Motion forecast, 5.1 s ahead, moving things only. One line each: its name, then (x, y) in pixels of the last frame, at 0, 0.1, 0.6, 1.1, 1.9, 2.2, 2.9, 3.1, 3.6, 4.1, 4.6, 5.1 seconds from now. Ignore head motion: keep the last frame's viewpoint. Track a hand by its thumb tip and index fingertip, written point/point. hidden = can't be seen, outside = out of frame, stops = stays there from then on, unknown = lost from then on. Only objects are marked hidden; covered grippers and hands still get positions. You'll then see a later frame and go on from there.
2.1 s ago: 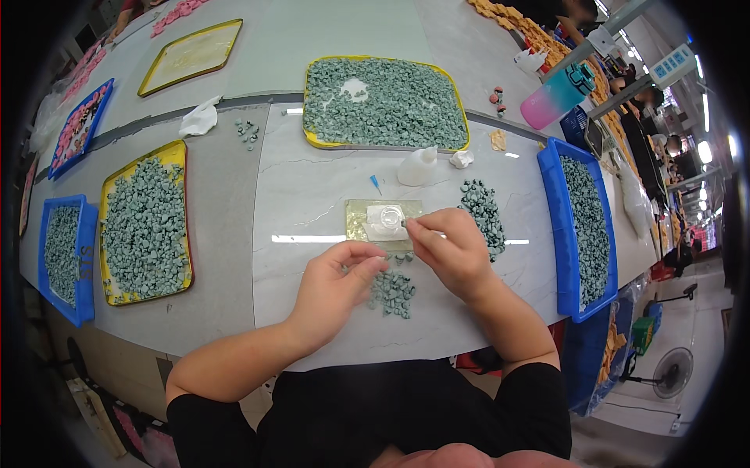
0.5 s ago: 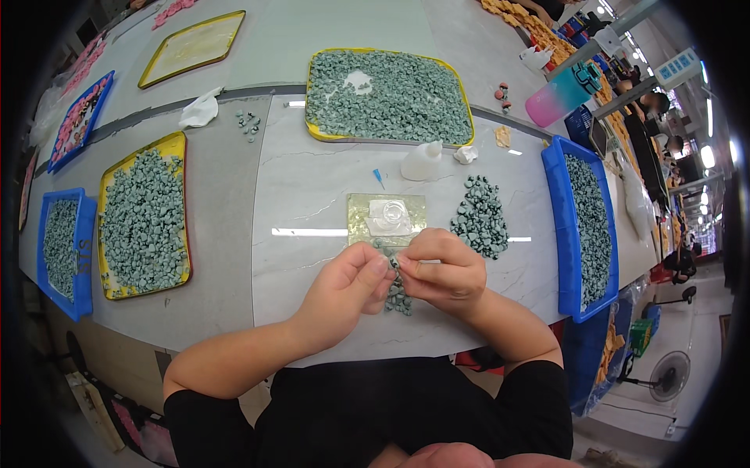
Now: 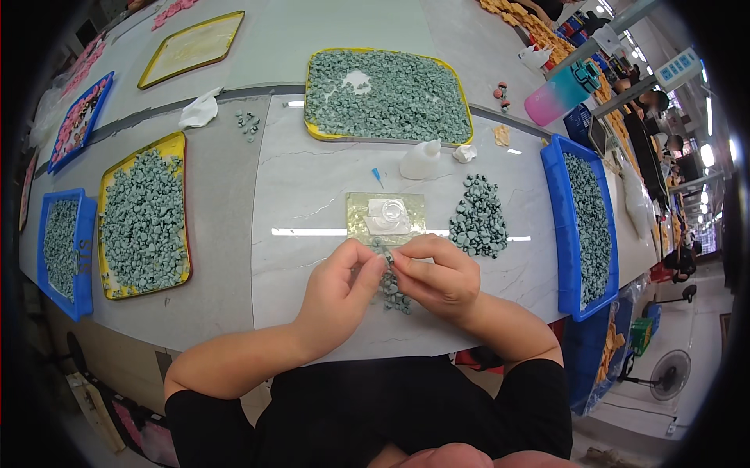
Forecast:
small green plastic cap piece: hidden hidden hidden hidden hidden hidden hidden hidden (406, 232) (402, 212) (413, 213) (414, 218)
left hand: (378, 264)/(373, 273) (378, 266)/(372, 273) (380, 264)/(372, 273) (378, 253)/(380, 263) (377, 255)/(373, 263) (380, 256)/(371, 266) (387, 254)/(394, 259) (386, 256)/(387, 263) (372, 250)/(377, 249) (361, 240)/(367, 236) (365, 244)/(381, 227) (387, 257)/(385, 242)
right hand: (397, 267)/(394, 257) (394, 268)/(392, 258) (392, 270)/(393, 262) (458, 222)/(456, 212) (445, 219)/(437, 207) (444, 214)/(440, 204) (405, 260)/(394, 244) (398, 266)/(397, 250) (415, 249)/(414, 239) (426, 235)/(412, 210) (419, 226)/(419, 214) (423, 224)/(420, 227)

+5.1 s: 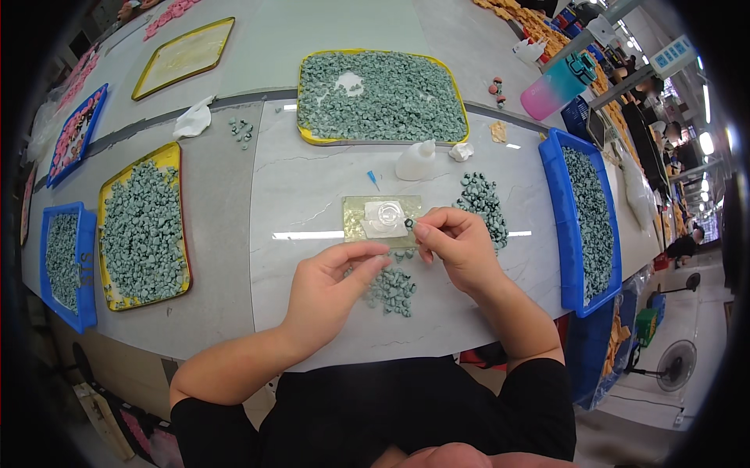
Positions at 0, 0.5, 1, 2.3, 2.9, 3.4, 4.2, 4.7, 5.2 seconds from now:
small green plastic cap piece: (409, 223) (396, 251) (389, 259) (375, 264) hidden hidden hidden hidden hidden
small green plastic cap piece: hidden hidden hidden hidden hidden hidden (422, 216) (415, 222) (407, 227)
left hand: (382, 266)/(380, 250) (366, 251)/(372, 260) (365, 251)/(365, 278) (365, 260)/(356, 284) (364, 252)/(367, 284) (372, 255)/(373, 286) (381, 263)/(372, 282) (384, 261)/(391, 275) (366, 254)/(374, 246)
right hand: (419, 229)/(416, 233) (405, 260)/(405, 247) (402, 274)/(395, 261) (394, 272)/(391, 260) (458, 213)/(457, 204) (456, 207)/(450, 194) (431, 222)/(430, 211) (401, 268)/(398, 255) (419, 245)/(417, 232)

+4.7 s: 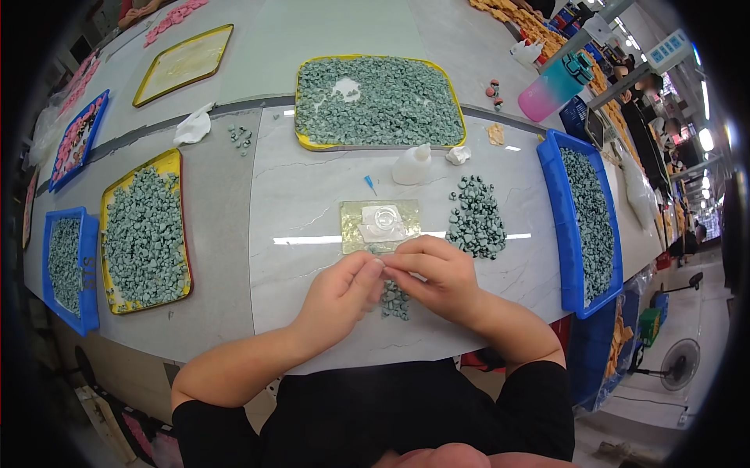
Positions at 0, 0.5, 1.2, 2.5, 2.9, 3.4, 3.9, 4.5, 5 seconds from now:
small green plastic cap piece: (407, 226) (399, 231) (389, 220) (384, 252) (371, 257) (363, 262) (372, 258) hidden hidden
left hand: (376, 265)/(384, 279) (358, 258)/(366, 250) (326, 228)/(339, 227) (351, 241)/(358, 263) (355, 247)/(360, 270) (351, 257)/(352, 269) (360, 258)/(357, 269) (436, 284)/(427, 301) (433, 276)/(425, 293)
right hand: (394, 272)/(389, 259) (412, 249)/(408, 236) (411, 240)/(396, 220) (395, 262)/(391, 249) (388, 276)/(382, 261) (372, 278)/(369, 267) (383, 274)/(381, 259) (701, 348)/(707, 337) (699, 349)/(704, 338)

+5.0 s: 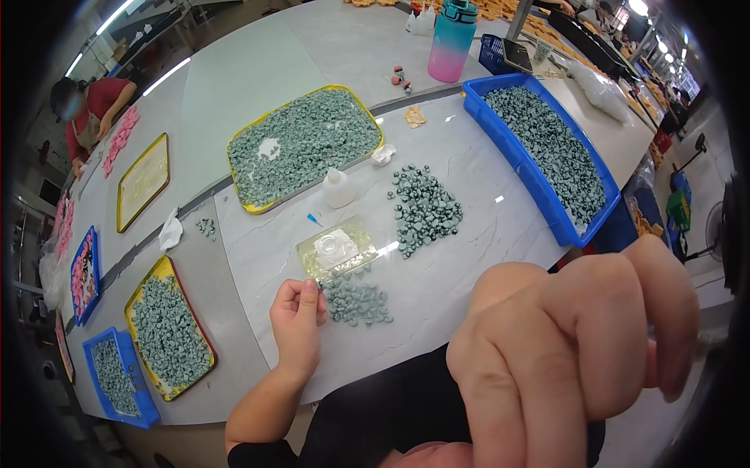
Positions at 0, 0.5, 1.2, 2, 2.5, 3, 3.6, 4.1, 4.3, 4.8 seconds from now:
right hand: (665, 260)/(659, 239) (663, 278)/(658, 266) (622, 342)/(604, 343) (528, 400)/(483, 417) (422, 432)/(375, 442) (356, 441)/(316, 444) (361, 416)/(332, 422) (411, 361)/(367, 376) (349, 362)/(308, 373) (435, 400)/(409, 416)

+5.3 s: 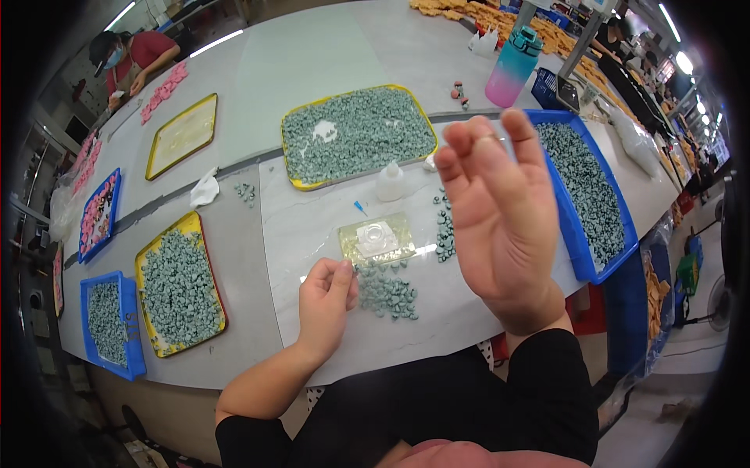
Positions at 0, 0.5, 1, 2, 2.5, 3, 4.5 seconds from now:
left hand: (345, 263)/(348, 278) (351, 265)/(355, 281) (353, 266)/(356, 283) (356, 272)/(359, 288) (327, 263)/(333, 276) (325, 268)/(323, 275) (320, 250)/(332, 243)
right hand: (500, 147)/(505, 108) (478, 167)/(503, 118) (478, 183)/(521, 139) (504, 178)/(554, 165) (387, 193)/(380, 205) (344, 270)/(333, 260) (401, 231)/(395, 222)

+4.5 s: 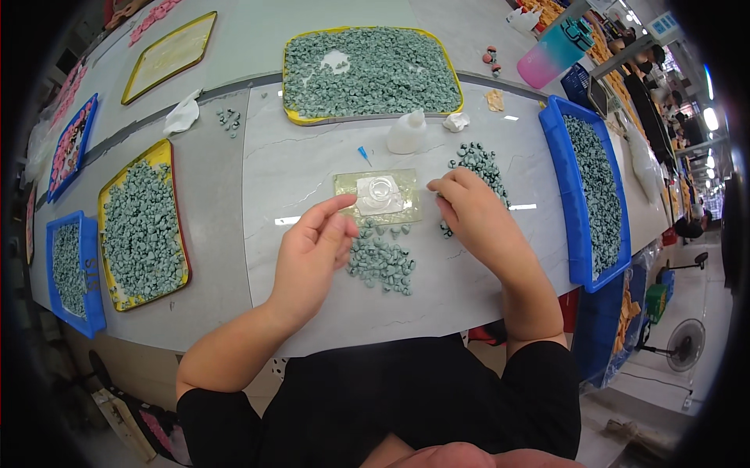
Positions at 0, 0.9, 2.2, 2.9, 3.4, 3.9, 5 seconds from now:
small green plastic cap piece: (431, 191) (391, 196) (364, 214) (343, 244) (340, 244) hidden hidden
left hand: (340, 215)/(354, 206) (356, 234)/(366, 220) (330, 219)/(329, 247) (328, 228)/(332, 258) (325, 239)/(328, 259) (347, 242)/(343, 258) (298, 198)/(304, 187)
right hand: (442, 205)/(437, 193) (405, 214)/(399, 198) (373, 218)/(373, 220) (355, 253)/(349, 248) (349, 253)/(340, 237) (437, 192)/(426, 179) (446, 189)/(439, 171)

